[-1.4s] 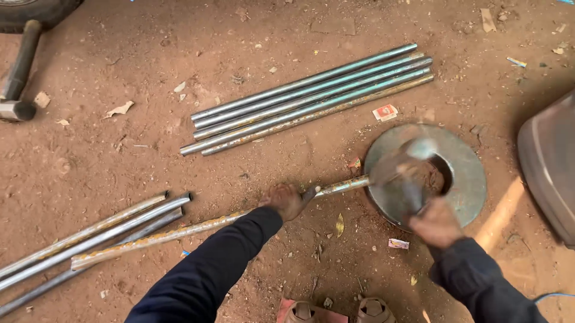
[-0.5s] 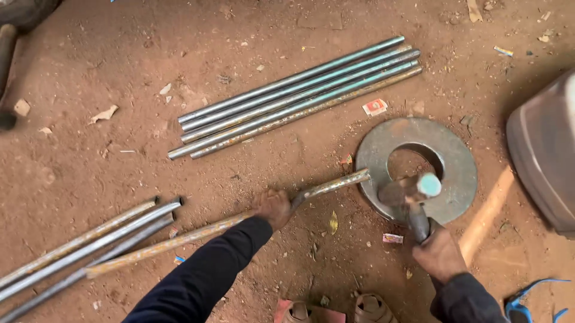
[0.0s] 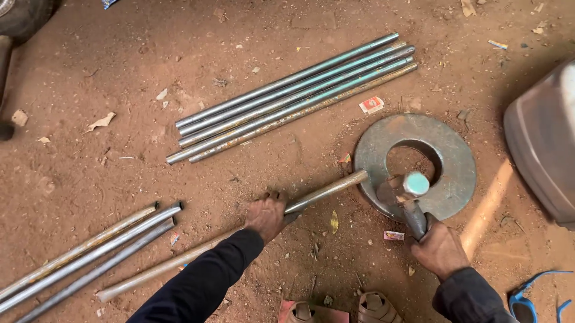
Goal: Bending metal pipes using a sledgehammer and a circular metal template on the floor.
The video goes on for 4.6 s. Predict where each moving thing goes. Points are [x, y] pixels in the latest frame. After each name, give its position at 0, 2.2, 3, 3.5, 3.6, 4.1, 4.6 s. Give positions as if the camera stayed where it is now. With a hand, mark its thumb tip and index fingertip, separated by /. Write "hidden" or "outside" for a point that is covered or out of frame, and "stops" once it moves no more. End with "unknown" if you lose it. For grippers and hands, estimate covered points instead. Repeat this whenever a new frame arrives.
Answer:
sledgehammer with dark handle: [412, 212] hidden [405, 188] [534, 140] [513, 127] [482, 109] [412, 220]
rusty yellow-flecked metal pipe: [234, 236] [230, 224] [205, 231] [206, 236] [207, 235] [212, 238] [209, 243]
left hand: [299, 216]/[282, 202] [292, 198]/[282, 191] [296, 200]/[274, 203] [296, 204]/[271, 210] [297, 204]/[271, 209] [300, 205]/[275, 213] [296, 209]/[273, 212]

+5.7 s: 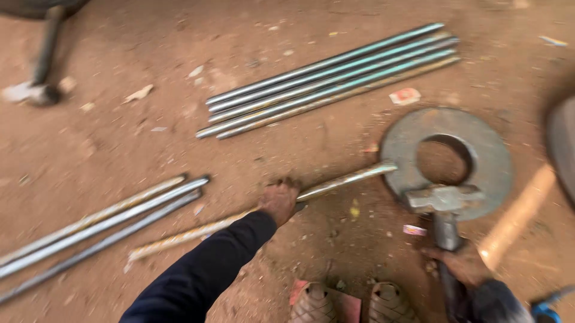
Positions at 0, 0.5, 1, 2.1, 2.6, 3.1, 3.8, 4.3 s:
sledgehammer with dark handle: [447, 231] [437, 211] [429, 194] hidden hidden hidden [461, 227] [467, 227]
rusty yellow-flecked metal pipe: [261, 212] [269, 205] [234, 216] [190, 229] stops
shiny steel pipe: [325, 93] [325, 93] [325, 93] [325, 93] [321, 77] [351, 118] [292, 212] [309, 203]
left hand: [303, 205]/[295, 186] [269, 209]/[265, 202] [243, 219]/[242, 221] [260, 119]/[256, 101] [273, 103]/[274, 91] [305, 151]/[300, 133] [228, 237]/[229, 221] [332, 196]/[327, 198]

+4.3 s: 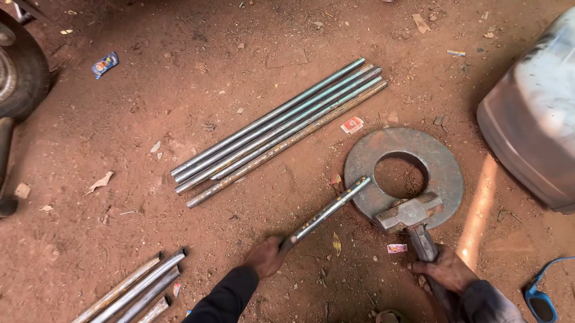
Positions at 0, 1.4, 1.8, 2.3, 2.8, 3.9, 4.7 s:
sledgehammer with dark handle: [420, 237] [413, 187] [537, 149] [408, 185] [387, 211] [513, 116] [473, 105]
shiny steel pipe: [265, 258] [249, 277] [240, 275] [250, 267] [257, 256] [258, 256] [250, 264]
left hand: [291, 242]/[289, 244] [292, 246]/[273, 263] [291, 245]/[267, 255] [289, 241]/[269, 249] [287, 242]/[273, 247] [316, 223]/[297, 232] [315, 225]/[294, 232]
right hand: [409, 265]/[419, 258] [402, 220]/[405, 209] [463, 175]/[467, 163] [393, 218]/[401, 204] [394, 237]/[397, 216] [440, 181]/[440, 174] [427, 144]/[430, 131]

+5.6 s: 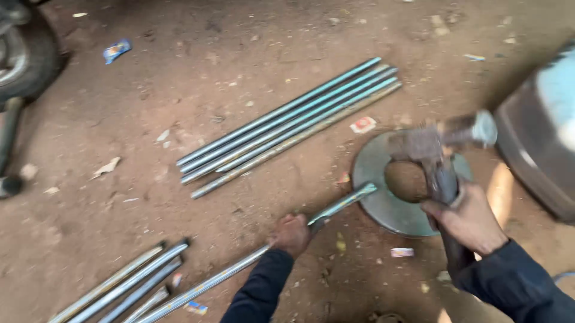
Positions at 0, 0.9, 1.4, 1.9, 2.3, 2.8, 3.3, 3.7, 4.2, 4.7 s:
sledgehammer with dark handle: [442, 175] [420, 210] [415, 213] [476, 181] [418, 198] [478, 142] [444, 151] [410, 183] [413, 200] [418, 244]
shiny steel pipe: [253, 258] [251, 256] [260, 266] [253, 261] [238, 262] [241, 267] [248, 268] [246, 264] stops
left hand: [317, 231]/[299, 231] [306, 228]/[294, 217] [313, 235]/[296, 228] [316, 230]/[296, 230] [316, 230]/[293, 232] [315, 231]/[292, 236] [317, 233]/[292, 235] [313, 232]/[290, 238] [309, 235]/[290, 237] [292, 226]/[270, 232]
right hand: [424, 211]/[431, 208] [425, 241]/[427, 230] [421, 247]/[425, 233] [451, 213]/[452, 203] [419, 208]/[424, 188] [439, 173]/[443, 173] [421, 185]/[425, 180] [399, 208]/[402, 199] [402, 229]/[405, 223] [413, 261]/[426, 247]

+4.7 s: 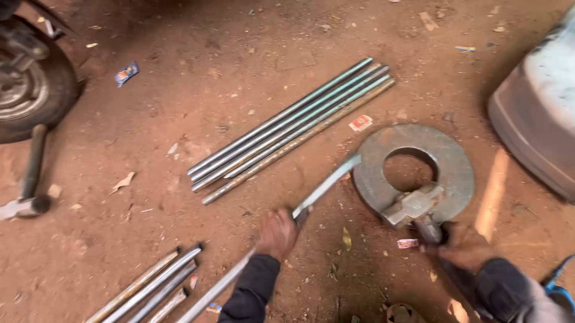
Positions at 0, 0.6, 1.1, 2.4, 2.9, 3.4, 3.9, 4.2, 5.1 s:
sledgehammer with dark handle: [428, 229] hidden hidden [425, 231] [421, 232] [398, 212] [377, 194] [388, 191] [483, 107]
shiny steel pipe: [256, 253] [113, 200] [259, 267] [226, 266] [247, 262] [271, 234] [265, 234] [271, 232] [228, 272]
left hand: [301, 217]/[281, 224] outside [190, 303]/[202, 300] [314, 227]/[292, 232] [311, 228]/[296, 225] [307, 214]/[290, 215] [302, 214]/[286, 219] [311, 213]/[293, 215] [314, 226]/[292, 234]
right hand: [423, 246]/[437, 232] [312, 231]/[316, 198] [341, 212]/[330, 197] [350, 230]/[343, 209] [416, 250]/[420, 234] unknown

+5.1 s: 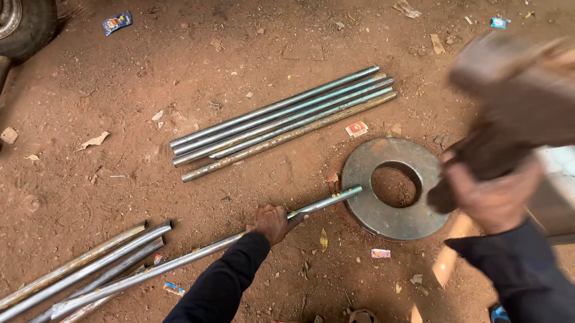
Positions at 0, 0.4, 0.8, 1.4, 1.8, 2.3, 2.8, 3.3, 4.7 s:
sledgehammer with dark handle: [503, 126] [402, 191] [502, 144] [480, 125] [429, 146] [411, 173] [401, 189] [432, 162] [398, 218]
shiny steel pipe: [208, 250] [209, 250] [210, 251] [216, 252] [217, 248] [217, 255] [225, 250] [217, 254] [233, 263]
left hand: [303, 217]/[278, 222] [306, 219]/[281, 221] [305, 218]/[279, 226] [307, 216]/[282, 219] [312, 214]/[286, 217] [310, 218]/[286, 220] [303, 215]/[285, 223] [301, 216]/[283, 220] [298, 231]/[284, 217]
right hand: [444, 167]/[472, 154] [390, 220]/[399, 193] [432, 185]/[438, 179] [440, 162]/[454, 166] [416, 180]/[420, 164] [404, 204]/[410, 198] [406, 216]/[413, 210] [412, 193]/[419, 185] [406, 255]/[408, 243]

